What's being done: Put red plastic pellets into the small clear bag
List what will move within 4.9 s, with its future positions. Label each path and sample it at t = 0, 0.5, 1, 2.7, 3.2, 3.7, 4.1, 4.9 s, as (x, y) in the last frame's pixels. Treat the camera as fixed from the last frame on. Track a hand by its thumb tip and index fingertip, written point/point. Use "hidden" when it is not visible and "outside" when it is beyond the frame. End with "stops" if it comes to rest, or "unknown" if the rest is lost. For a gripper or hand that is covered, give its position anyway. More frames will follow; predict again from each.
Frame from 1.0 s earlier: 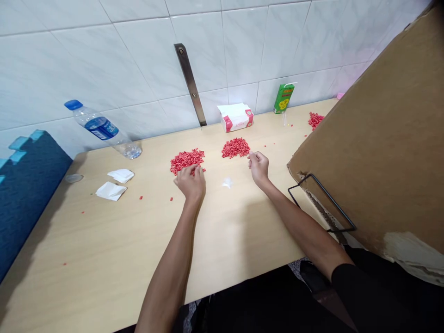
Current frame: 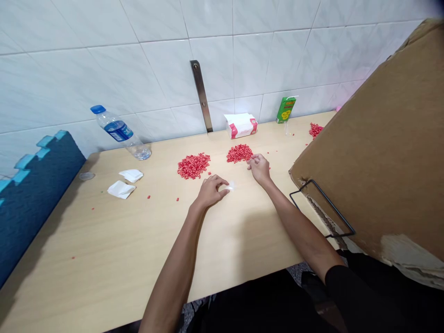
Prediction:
left hand: (228, 190)/(228, 186) (226, 181)/(227, 183) (225, 178)/(227, 178) unknown
right hand: (251, 160)/(251, 159) (242, 168)/(245, 168) (239, 173)/(240, 174) unknown

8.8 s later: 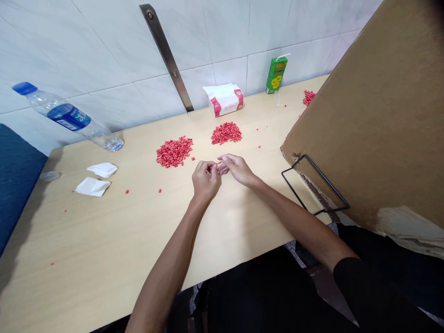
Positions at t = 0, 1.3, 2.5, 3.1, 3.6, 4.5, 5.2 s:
left hand: (215, 166)/(217, 167) (217, 166)/(219, 165) (217, 166)/(220, 166) (217, 166)/(220, 166) (218, 166)/(220, 166) (217, 166)/(219, 166) (181, 159)/(172, 150)
right hand: (220, 157)/(218, 162) (220, 161)/(222, 166) (219, 161)/(222, 166) (219, 161)/(223, 166) (220, 161)/(222, 166) (219, 162)/(222, 167) (229, 151)/(229, 160)

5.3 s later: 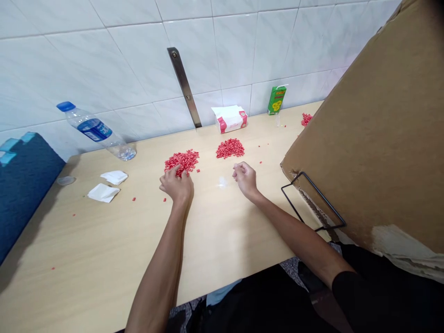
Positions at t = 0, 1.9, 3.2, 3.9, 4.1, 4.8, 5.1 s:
left hand: (185, 171)/(182, 166) (190, 168)/(190, 168) (217, 171)/(218, 171) (183, 159)/(182, 159) stops

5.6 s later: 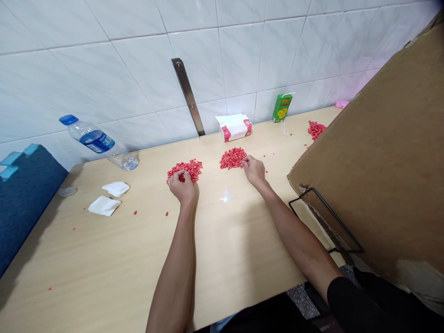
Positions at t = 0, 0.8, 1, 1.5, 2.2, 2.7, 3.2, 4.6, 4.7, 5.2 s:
left hand: (185, 173)/(186, 173) (219, 171)/(220, 167) (216, 170)/(217, 167) (212, 170)/(213, 170) (221, 172)/(221, 170) (227, 199)/(227, 193) (227, 187)/(227, 191) (222, 176)/(224, 178) stops
right hand: (244, 161)/(243, 163) (218, 166)/(221, 168) (218, 166)/(220, 169) (253, 152)/(253, 155) (221, 162)/(221, 173) (231, 159)/(234, 169) (228, 164)/(229, 168) (223, 172)/(224, 173) (223, 173)/(224, 175) (225, 175)/(224, 177)

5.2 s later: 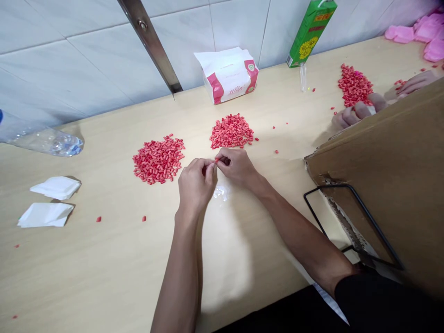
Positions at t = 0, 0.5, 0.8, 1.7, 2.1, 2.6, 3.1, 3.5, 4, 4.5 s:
red plastic pellet: (217, 160) (213, 162) (210, 162) (214, 161) (214, 159) (214, 158) (219, 157) (215, 157) (214, 155) (211, 154)
left hand: (211, 165)/(214, 167) (211, 165)/(212, 168) (209, 164)/(212, 165) (212, 162)/(215, 164) (214, 162)/(216, 167) (221, 164)/(219, 162) (217, 163)/(220, 161) (214, 158)/(212, 158) (212, 157)/(212, 154) (209, 156)/(209, 153)
right hand: (218, 161)/(217, 164) (217, 162)/(216, 165) (212, 162)/(214, 165) (212, 154)/(217, 162) (211, 156)/(216, 163) (212, 155)/(216, 162) (217, 149)/(222, 157) (217, 150)/(221, 157) (216, 151)/(221, 160) (213, 151)/(216, 161)

